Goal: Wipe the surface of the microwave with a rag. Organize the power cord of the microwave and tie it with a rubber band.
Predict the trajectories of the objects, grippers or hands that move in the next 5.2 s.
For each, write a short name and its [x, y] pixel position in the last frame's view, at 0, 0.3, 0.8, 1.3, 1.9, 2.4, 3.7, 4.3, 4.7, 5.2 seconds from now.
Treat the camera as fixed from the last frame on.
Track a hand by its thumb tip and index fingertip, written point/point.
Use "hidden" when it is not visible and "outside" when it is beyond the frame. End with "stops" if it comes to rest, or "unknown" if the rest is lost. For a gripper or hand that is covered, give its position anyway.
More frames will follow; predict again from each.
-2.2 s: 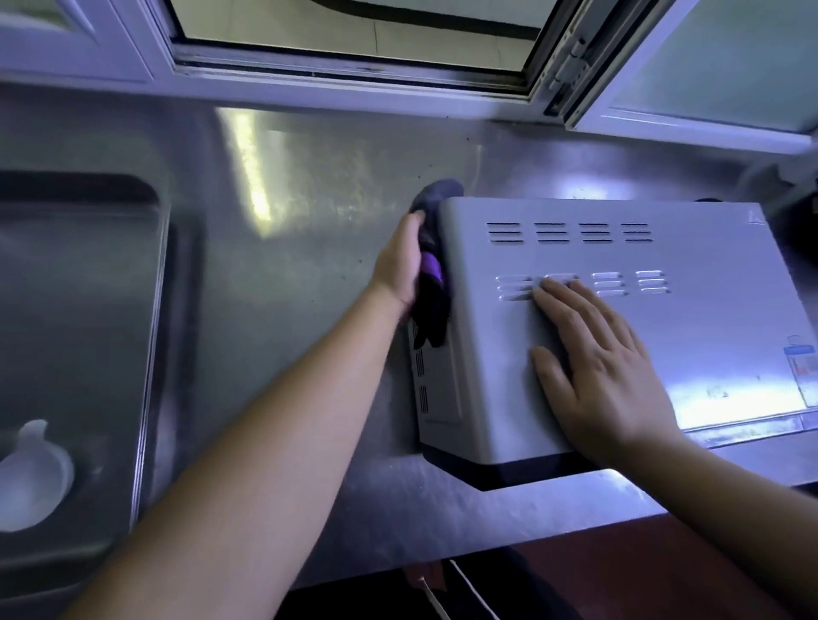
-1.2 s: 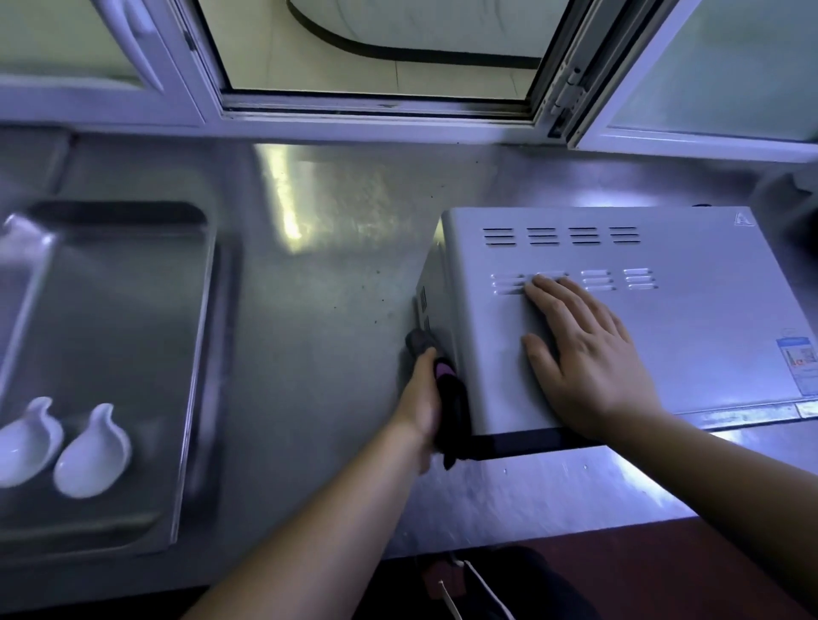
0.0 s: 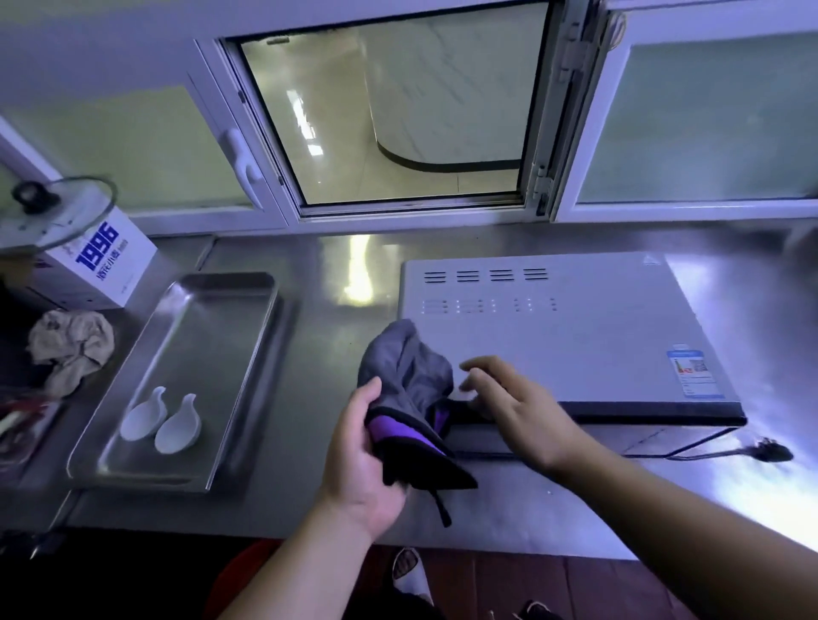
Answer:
gray and purple rag: [409, 403] [578, 437] [781, 419] outside outside outside outside stops
black microwave power cord: [709, 454] [709, 454] [709, 454] [709, 454] [709, 454] [688, 331] [673, 352] [716, 340] [681, 342] [675, 356]
left hand: [386, 384]/[422, 380] [550, 409]/[550, 391] [739, 438]/[731, 377] [701, 391]/[711, 361] outside [803, 453]/[775, 436] [807, 473]/[778, 456] [738, 326]/[733, 331] [673, 333]/[661, 313] [659, 334]/[658, 326]
right hand: [470, 371]/[457, 375] [589, 403]/[539, 422] [734, 402]/[716, 393] outside outside outside outside outside outside outside

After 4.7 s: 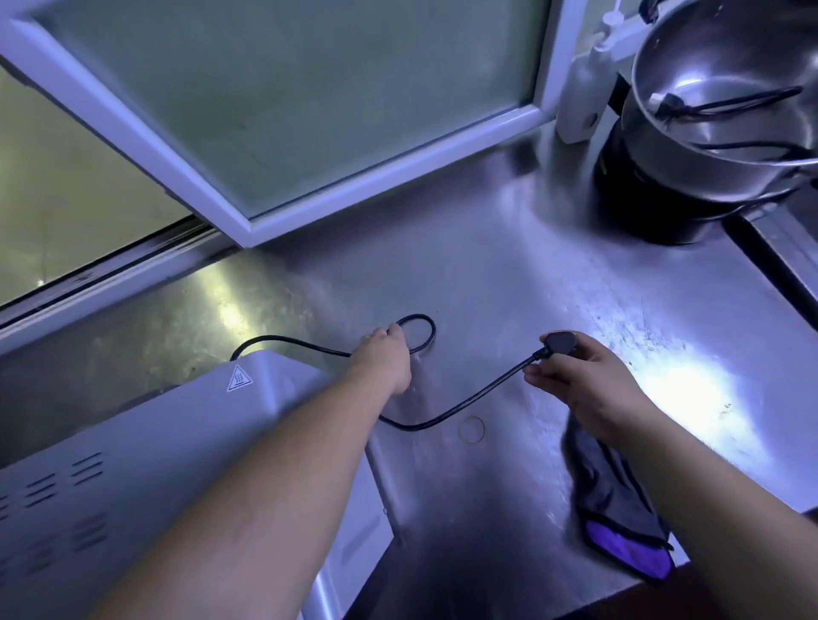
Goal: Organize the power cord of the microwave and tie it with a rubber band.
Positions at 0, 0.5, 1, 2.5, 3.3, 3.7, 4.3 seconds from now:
black microwave power cord: [409, 377] [410, 394] [448, 364] [399, 332] [418, 363] [424, 370] [440, 377]
thin tan rubber band: [472, 430] [472, 430] [472, 430] [472, 430] [472, 430] [473, 396] [474, 336]
left hand: [398, 368]/[389, 336] [391, 367]/[395, 350] [472, 333]/[460, 346] [421, 325]/[416, 324] [437, 360]/[418, 379] [442, 365]/[422, 382] [457, 379]/[442, 390]
right hand: [543, 366]/[540, 347] [535, 356]/[539, 358] [559, 314]/[553, 332] [407, 354]/[417, 407] [484, 424]/[482, 421] [491, 420]/[484, 412] [485, 326]/[481, 329]

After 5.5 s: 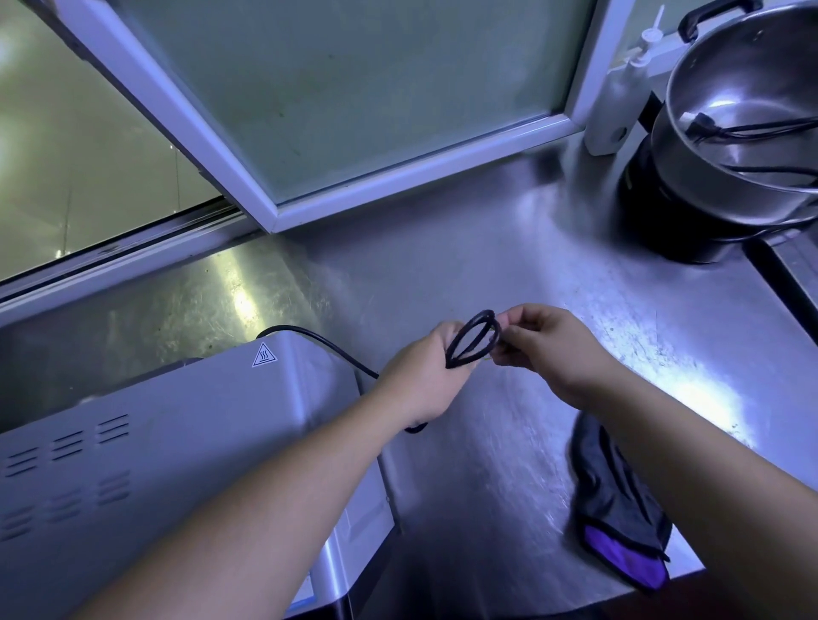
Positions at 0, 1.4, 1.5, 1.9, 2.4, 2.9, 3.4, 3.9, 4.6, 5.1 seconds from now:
black microwave power cord: [454, 358] [461, 368] [461, 363] [455, 375] [447, 366] [437, 347] [436, 348] [437, 355] [444, 363] [449, 365]
thin tan rubber band: [492, 348] hidden hidden [461, 381] [454, 362] [457, 377] [452, 386] [452, 385] [492, 362] [491, 372]
left hand: [478, 348]/[469, 338] [446, 374]/[454, 376] [451, 377]/[454, 376] [477, 402]/[464, 377] [469, 387]/[469, 358] [460, 351]/[452, 350] [447, 362]/[454, 356] [449, 364]/[454, 360] [478, 365]/[472, 365] [496, 373]/[484, 373]
right hand: [504, 331]/[495, 339] [492, 355]/[477, 355] [478, 380]/[463, 380] [476, 389]/[475, 399] [477, 379]/[469, 391] [477, 384]/[487, 397] [482, 408]/[465, 402] [464, 398]/[468, 430] [508, 343]/[504, 361] [497, 359]/[490, 378]

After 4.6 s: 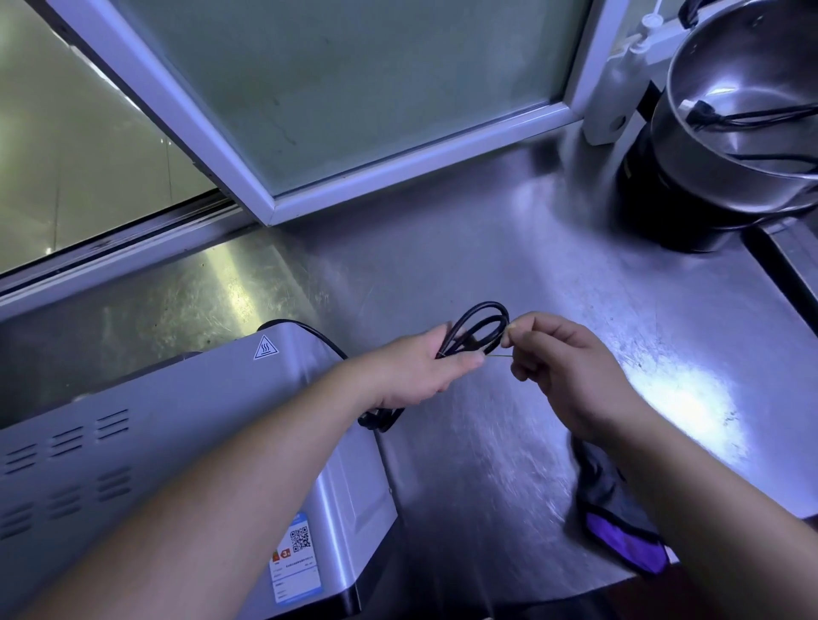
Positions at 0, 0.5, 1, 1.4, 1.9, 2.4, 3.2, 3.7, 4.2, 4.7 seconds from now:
black microwave power cord: [447, 354] [453, 355] [464, 376] [472, 390] [469, 382] [452, 359] [446, 361] [430, 376] [400, 373] [402, 368]
thin tan rubber band: [496, 352] [495, 362] [509, 381] [505, 368] [474, 363] [452, 366] [437, 373] [430, 376] [401, 370] [403, 366]
left hand: [482, 355]/[475, 356] [500, 363]/[487, 364] [472, 375]/[459, 395] [478, 395]/[461, 416] [477, 374]/[459, 409] [461, 347]/[458, 353] [465, 374]/[447, 366] [412, 347]/[415, 313] [301, 355]/[324, 332] [292, 402]/[312, 377]
right hand: [512, 333]/[508, 350] [501, 349]/[494, 368] [510, 360]/[505, 378] [524, 341]/[521, 360] [519, 359]/[520, 370] [466, 374]/[469, 376] [473, 336]/[466, 344] [440, 357]/[430, 366] [410, 365]/[409, 383] [413, 400]/[427, 387]

